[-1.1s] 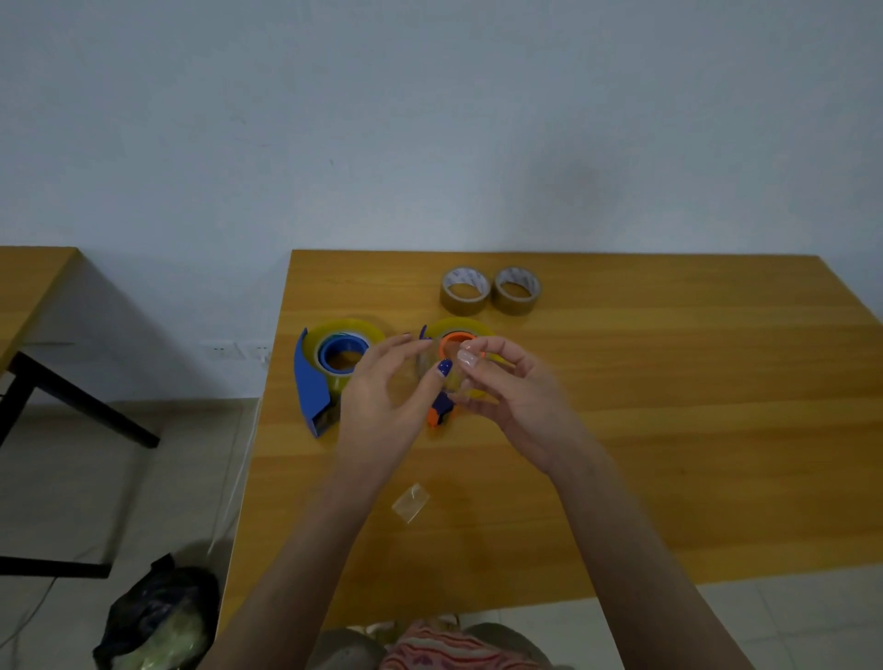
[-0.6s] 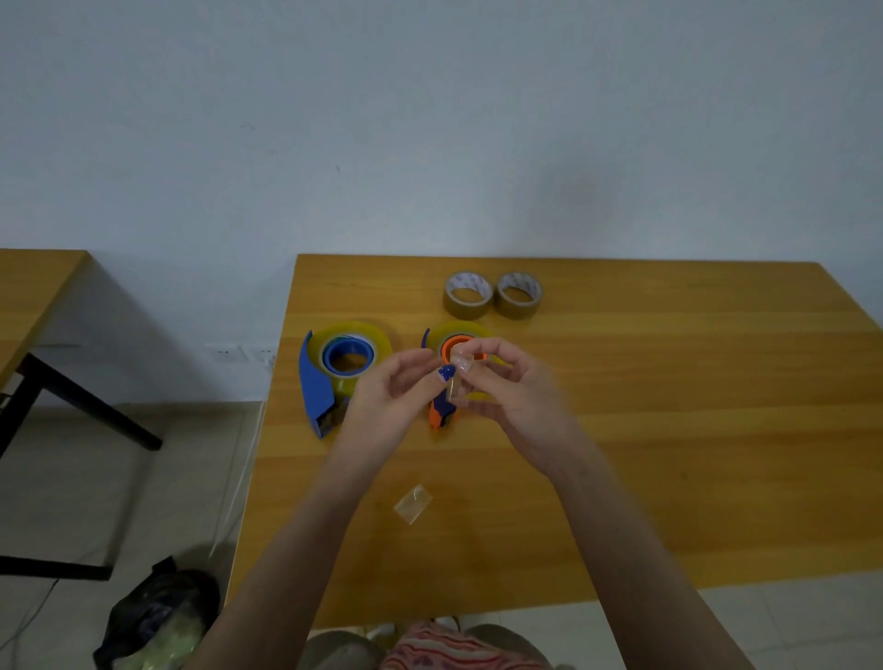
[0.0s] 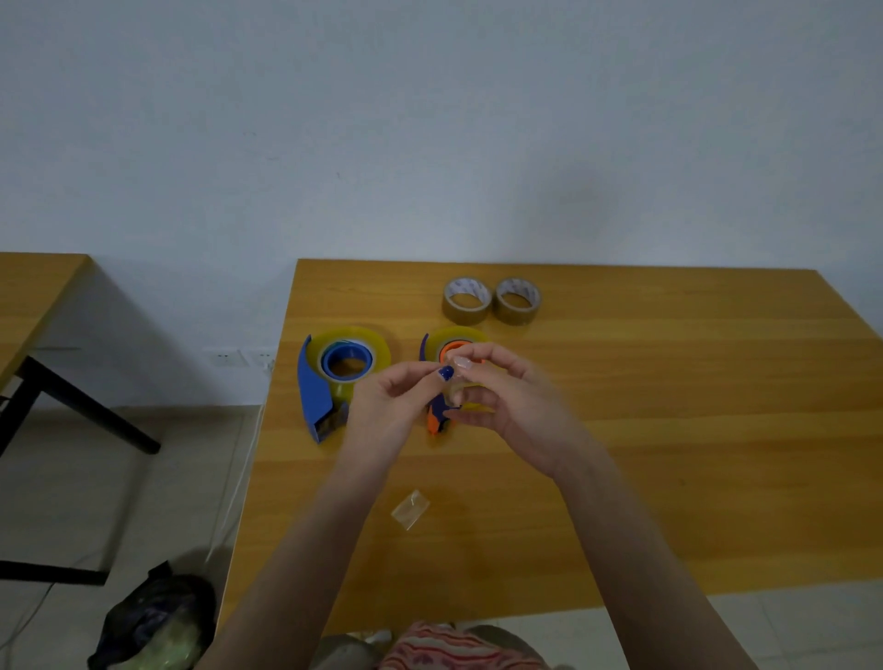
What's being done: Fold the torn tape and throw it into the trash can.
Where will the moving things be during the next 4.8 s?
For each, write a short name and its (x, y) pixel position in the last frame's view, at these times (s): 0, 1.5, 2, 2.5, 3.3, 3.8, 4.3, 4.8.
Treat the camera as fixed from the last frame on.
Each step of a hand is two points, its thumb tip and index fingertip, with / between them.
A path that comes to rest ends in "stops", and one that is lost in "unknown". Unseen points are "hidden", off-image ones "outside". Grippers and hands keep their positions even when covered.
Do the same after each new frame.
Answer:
torn piece of clear tape: (450, 378) (413, 387) (395, 431) (446, 486) (282, 540) outside outside (177, 621)
folded piece of clear tape: (410, 510) (410, 510) (410, 510) (412, 508) (285, 561) outside outside (174, 627)
left hand: (447, 368)/(454, 364) (399, 392)/(402, 384) (391, 430)/(385, 420) (409, 494)/(390, 477) (285, 558)/(282, 548) outside outside outside
right hand: (450, 363)/(445, 361) (412, 401)/(413, 392) (405, 414)/(393, 427) (445, 473)/(442, 471) (271, 535)/(276, 518) outside outside (177, 613)/(178, 614)

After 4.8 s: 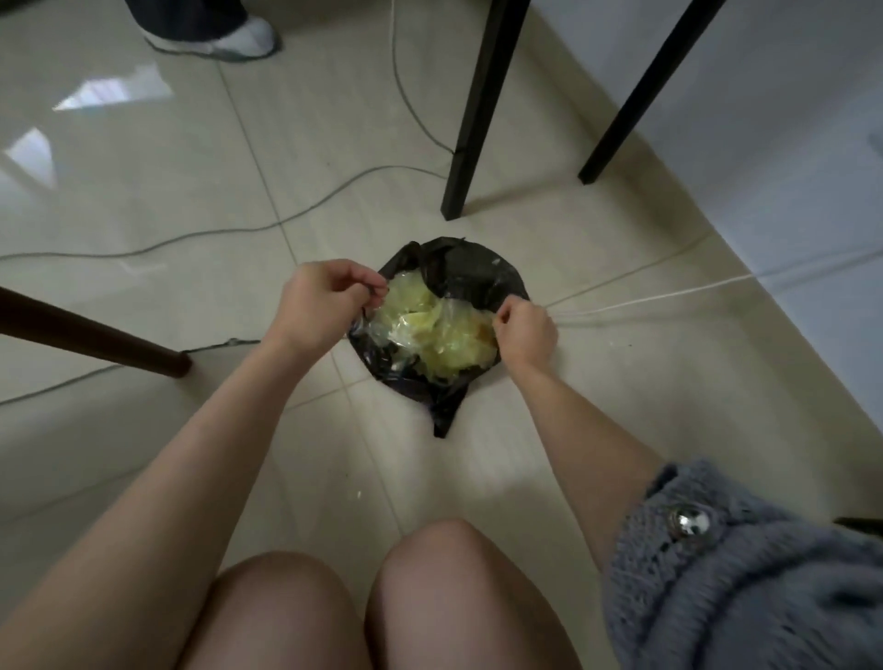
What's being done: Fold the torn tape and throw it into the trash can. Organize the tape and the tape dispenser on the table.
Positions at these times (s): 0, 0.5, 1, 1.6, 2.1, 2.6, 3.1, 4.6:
left hand: (356, 292)/(384, 290) (393, 308)/(426, 306) unknown
right hand: (503, 317)/(497, 319) (532, 340)/(523, 336) unknown

